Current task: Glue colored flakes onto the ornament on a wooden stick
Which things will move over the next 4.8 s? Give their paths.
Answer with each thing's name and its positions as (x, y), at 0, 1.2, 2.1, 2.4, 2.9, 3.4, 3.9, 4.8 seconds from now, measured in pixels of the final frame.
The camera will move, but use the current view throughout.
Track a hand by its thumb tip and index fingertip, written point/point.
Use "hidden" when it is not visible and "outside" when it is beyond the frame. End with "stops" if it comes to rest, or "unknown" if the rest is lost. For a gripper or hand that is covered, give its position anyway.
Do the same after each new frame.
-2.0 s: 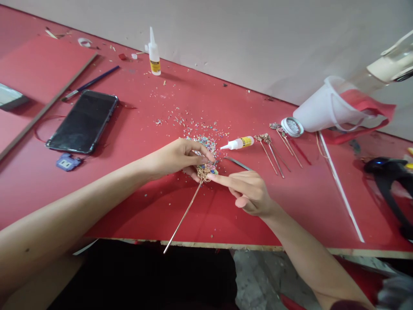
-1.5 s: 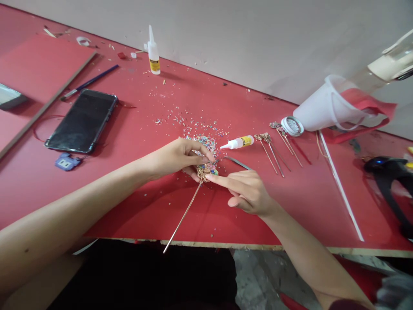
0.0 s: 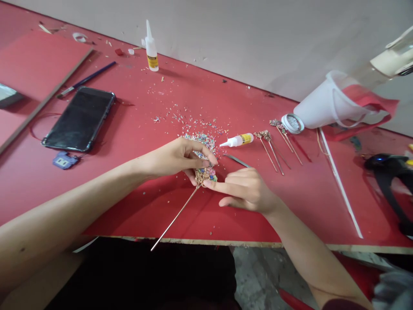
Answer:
gold ornament hair stick: (192, 195) (190, 198) (189, 196) (189, 194) (191, 190) (201, 187) (192, 174) (188, 171)
metal tweezers: (239, 161) (239, 161) (239, 161) (239, 161) (239, 161) (239, 161) (240, 161) (215, 150)
left hand: (211, 164)/(217, 165) (212, 166)/(221, 159) (210, 164)/(220, 157) (208, 162)/(218, 155) (206, 156)/(215, 149) (209, 155)/(215, 153) (196, 139)/(201, 139) (196, 136)/(199, 135)
right hand: (220, 204)/(206, 183) (219, 207)/(207, 186) (219, 207)/(210, 185) (219, 205)/(212, 183) (225, 196)/(218, 179) (225, 180)/(222, 171) (232, 159)/(231, 157) (213, 153)/(207, 149)

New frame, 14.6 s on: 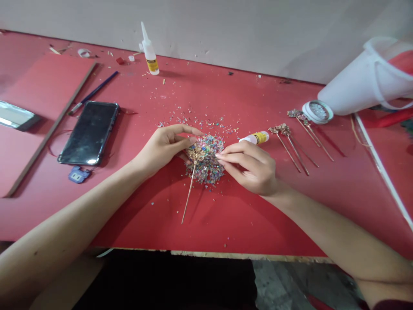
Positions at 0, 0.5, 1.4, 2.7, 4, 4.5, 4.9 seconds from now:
left hand: (199, 140)/(203, 135) (199, 140)/(203, 135) (198, 140)/(202, 135) (199, 144)/(204, 140) (200, 144)/(204, 140) (199, 143)/(206, 142) (203, 149)/(209, 144)

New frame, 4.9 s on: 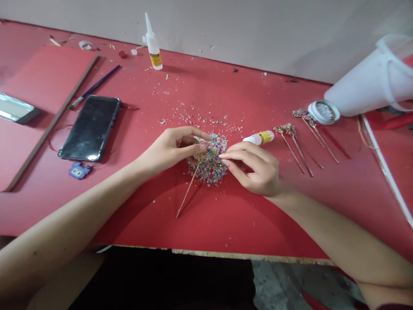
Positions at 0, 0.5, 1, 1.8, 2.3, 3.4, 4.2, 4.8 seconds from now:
left hand: (207, 147)/(212, 142) (208, 153)/(212, 141) (207, 154)/(211, 142) (207, 155)/(210, 143) (207, 156)/(211, 143) (207, 156)/(211, 144) (204, 145)/(212, 141) (199, 138)/(204, 136)

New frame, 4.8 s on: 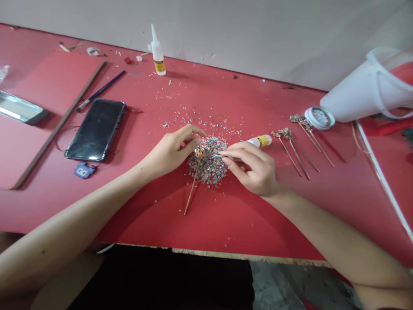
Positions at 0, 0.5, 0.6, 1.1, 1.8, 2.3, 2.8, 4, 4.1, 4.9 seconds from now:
metal tweezers: (224, 155) (225, 153) (225, 153) (226, 164) (230, 165) (230, 150) (231, 147) (227, 155) (226, 154) (226, 151)
left hand: (200, 141)/(205, 139) (199, 144)/(202, 144) (203, 151)/(205, 148) (211, 163)/(212, 168) (211, 166)/(215, 169) (201, 151)/(202, 152) (187, 135)/(184, 137) (204, 154)/(206, 157) (204, 153)/(204, 156) (188, 139)/(186, 145)
right hand: (226, 161)/(220, 155) (226, 160)/(220, 155) (227, 159)/(220, 155) (230, 171)/(223, 169) (231, 171)/(226, 171) (232, 155)/(228, 153) (233, 152)/(230, 148) (228, 161)/(222, 157) (228, 160)/(221, 156) (230, 155)/(223, 152)

